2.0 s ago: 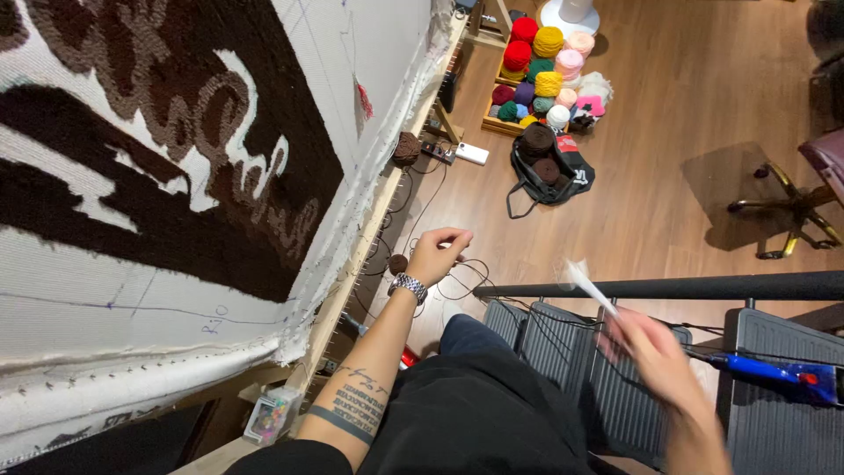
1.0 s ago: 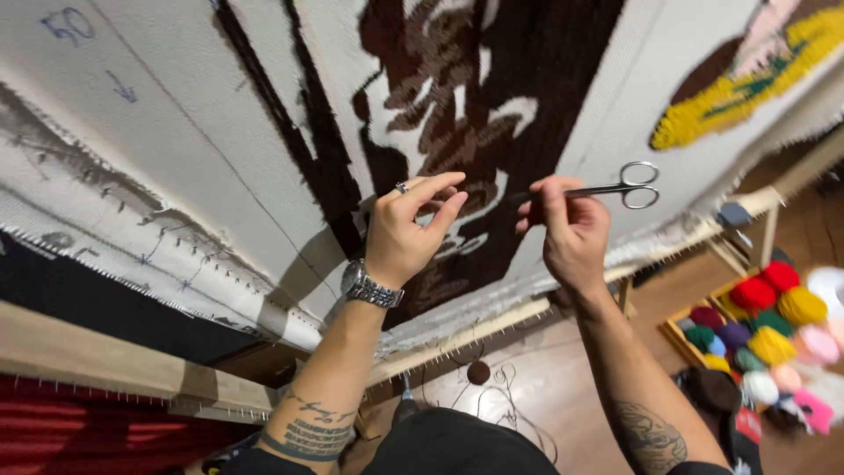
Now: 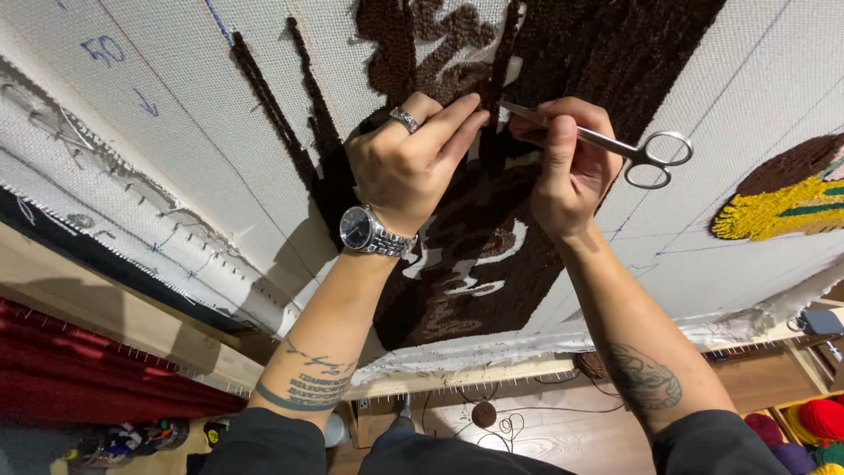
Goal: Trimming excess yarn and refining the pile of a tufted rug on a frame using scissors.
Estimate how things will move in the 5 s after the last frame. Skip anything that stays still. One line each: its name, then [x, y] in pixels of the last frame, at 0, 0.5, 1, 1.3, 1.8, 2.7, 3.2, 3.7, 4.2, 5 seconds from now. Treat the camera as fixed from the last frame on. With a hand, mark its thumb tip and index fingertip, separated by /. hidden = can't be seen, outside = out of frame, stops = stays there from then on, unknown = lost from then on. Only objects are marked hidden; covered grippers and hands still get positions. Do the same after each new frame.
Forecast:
silver scissors: [597, 140] [609, 128] [568, 145] [547, 142] [550, 143] [548, 137] [551, 136] [532, 149] [544, 136] [532, 147]
left hand: [483, 115]/[474, 96] [480, 159]/[473, 156] [464, 116]/[472, 42] [460, 111]/[476, 34] [464, 110]/[483, 33] [466, 110]/[484, 38] [461, 107]/[482, 40] [460, 108]/[486, 42] stops
right hand: [560, 122]/[548, 109] [573, 110]/[556, 100] [527, 125]/[523, 108] [505, 119]/[500, 105] [510, 112]/[507, 106] [507, 108]/[505, 100] [505, 109]/[504, 101] [488, 106]/[485, 100] [507, 107]/[501, 100] [491, 109]/[488, 101]

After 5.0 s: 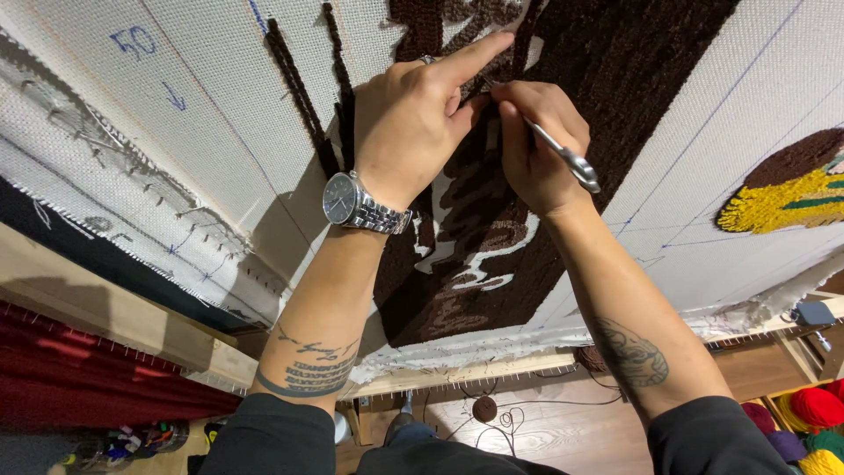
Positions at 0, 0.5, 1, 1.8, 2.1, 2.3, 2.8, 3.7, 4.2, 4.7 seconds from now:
silver scissors: [549, 140] [561, 131] [565, 133] [578, 140] [568, 136] [551, 141] [563, 137] [645, 143] [658, 142] [654, 254]
left hand: [475, 101]/[505, 32] [480, 99]/[508, 31] [480, 102]/[507, 28] [482, 102]/[509, 30] [480, 103]/[509, 32] [474, 101]/[506, 30] [479, 99]/[508, 28] [487, 133]/[503, 44] [499, 124]/[494, 67] unknown
right hand: [507, 98]/[505, 90] [520, 98]/[515, 92] [524, 98]/[517, 95] [533, 107]/[531, 100] [524, 101]/[519, 97] [506, 98]/[506, 94] [523, 98]/[517, 93] [617, 127]/[584, 134] [636, 135]/[603, 158] [650, 241]/[627, 253]

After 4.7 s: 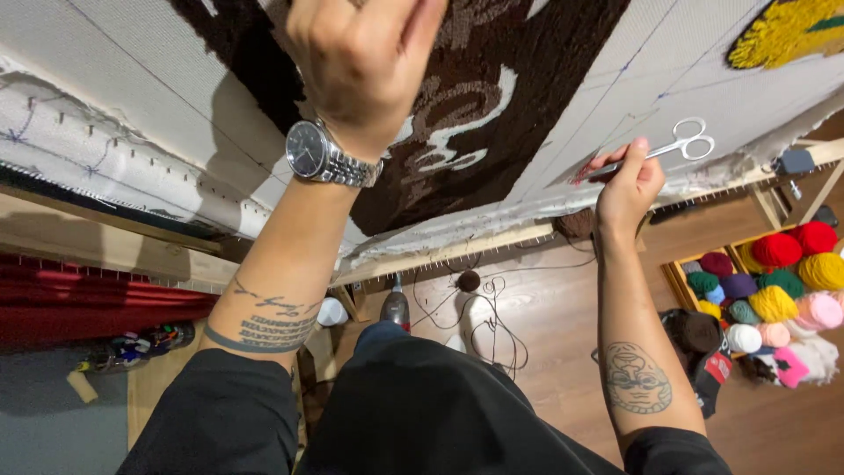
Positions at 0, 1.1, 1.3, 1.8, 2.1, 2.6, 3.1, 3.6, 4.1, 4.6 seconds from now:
silver scissors: [646, 156] [543, 392] [546, 440] outside outside outside outside outside outside outside
right hand: [643, 140]/[617, 157] [555, 400]/[549, 400] [544, 453]/[541, 444] outside outside outside outside outside outside outside

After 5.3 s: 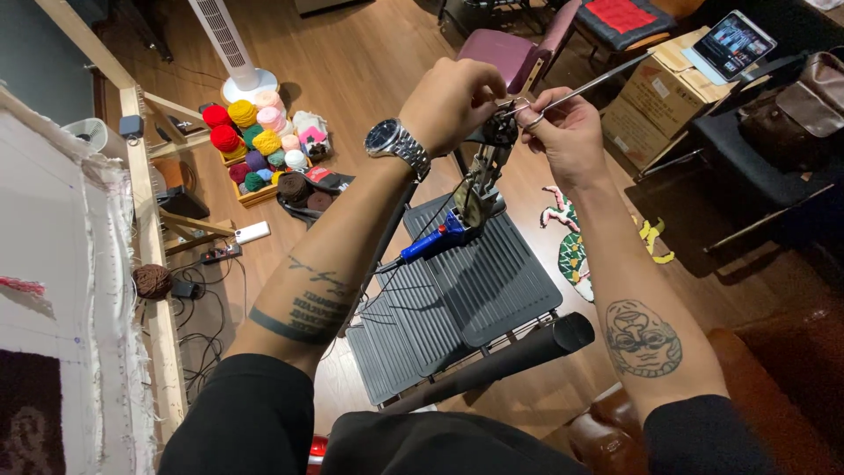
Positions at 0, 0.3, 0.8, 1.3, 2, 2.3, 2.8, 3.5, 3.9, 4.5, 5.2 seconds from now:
silver scissors: [575, 92] [574, 92] [572, 90] [553, 106] [478, 162] [472, 167] [466, 173] [367, 177] [248, 261] [163, 325] [87, 291]
short brown yarn piece: hidden hidden hidden [447, 113] [433, 144] [433, 145] [425, 148] [336, 238] [253, 317] [189, 377] [121, 342]
left hand: [495, 102]/[498, 91] [487, 102]/[494, 91] [491, 133]/[483, 106] [438, 116]/[437, 116] [418, 139]/[429, 156] [418, 142]/[428, 159] [412, 147]/[422, 162] [318, 236]/[333, 242] [245, 320]/[259, 317] [194, 375]/[207, 363] [106, 359]/[118, 346]
right hand: [522, 111]/[537, 108] [519, 112]/[533, 109] [521, 106]/[534, 106] [532, 141]/[534, 142] [492, 185]/[497, 210] [485, 195]/[492, 212] [479, 209]/[491, 220] [346, 227]/[345, 233] [251, 304]/[261, 304] [174, 366]/[186, 363] [106, 335]/[120, 332]

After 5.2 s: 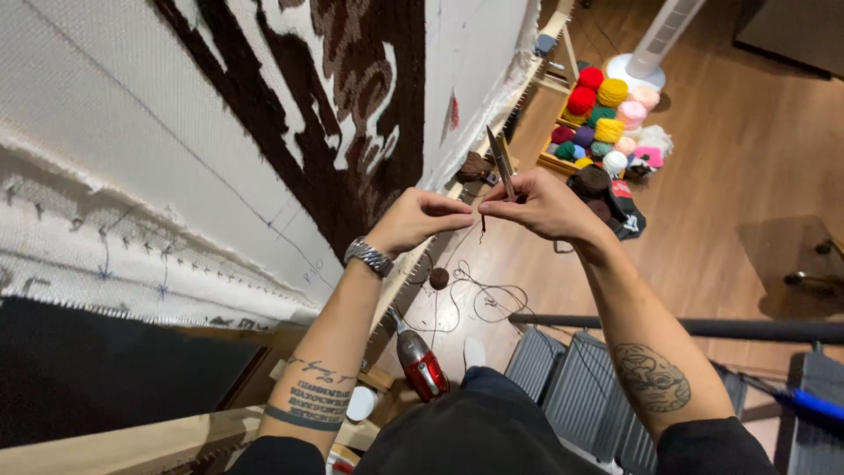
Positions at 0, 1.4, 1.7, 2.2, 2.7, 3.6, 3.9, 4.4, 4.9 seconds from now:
silver scissors: [504, 169] [473, 158] [467, 153] [460, 152] [455, 163] [377, 192] [386, 156] outside outside
short brown yarn piece: [481, 219] [436, 112] [431, 111] [428, 113] [416, 129] [392, 167] [381, 116] [337, 47] outside
left hand: [467, 222]/[470, 215] [439, 114]/[446, 115] [438, 114]/[444, 115] [434, 117]/[438, 117] [424, 131]/[427, 139] [388, 163]/[389, 161] [386, 125]/[386, 126] [338, 49]/[330, 47] outside
right hand: [485, 209]/[484, 211] [477, 179]/[469, 201] [468, 176]/[467, 195] [459, 182]/[460, 194] [455, 195]/[454, 205] [394, 152]/[368, 123] [389, 106]/[366, 82] outside outside

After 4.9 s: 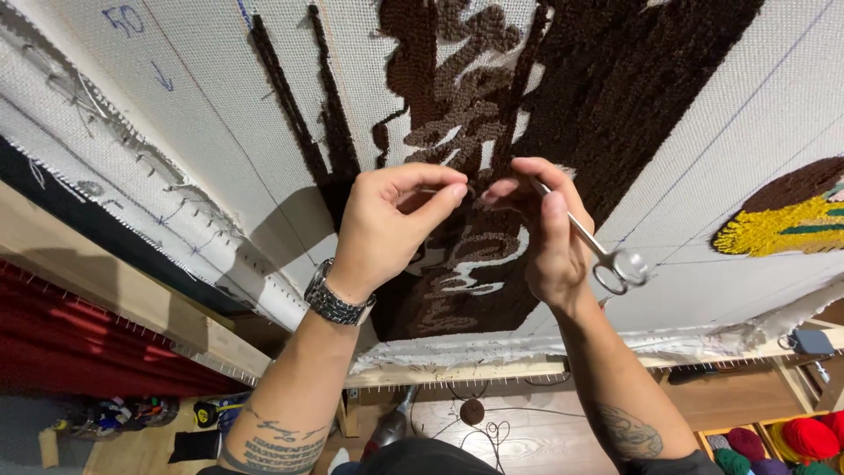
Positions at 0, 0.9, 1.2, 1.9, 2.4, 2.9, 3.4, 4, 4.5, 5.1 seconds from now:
silver scissors: [580, 231] [568, 180] [561, 174] [542, 169] [568, 169] [572, 161] [587, 167] [569, 165] [556, 160] [545, 178]
short brown yarn piece: [471, 187] [471, 120] hidden hidden hidden hidden hidden hidden hidden hidden
left hand: [457, 193]/[463, 179] [466, 127]/[460, 120] [466, 123]/[462, 109] [459, 127]/[464, 99] [468, 125]/[467, 105] [464, 124]/[467, 101] [471, 125]/[469, 111] [469, 161]/[476, 135] [463, 166]/[468, 151] [465, 169]/[471, 154]
right hand: [554, 194]/[519, 163] [528, 151]/[528, 138] [519, 145]/[518, 132] [502, 125]/[508, 118] [526, 138]/[529, 128] [522, 124]/[524, 117] [544, 139]/[544, 129] [524, 129]/[529, 120] [502, 113]/[511, 111] [494, 129]/[499, 118]

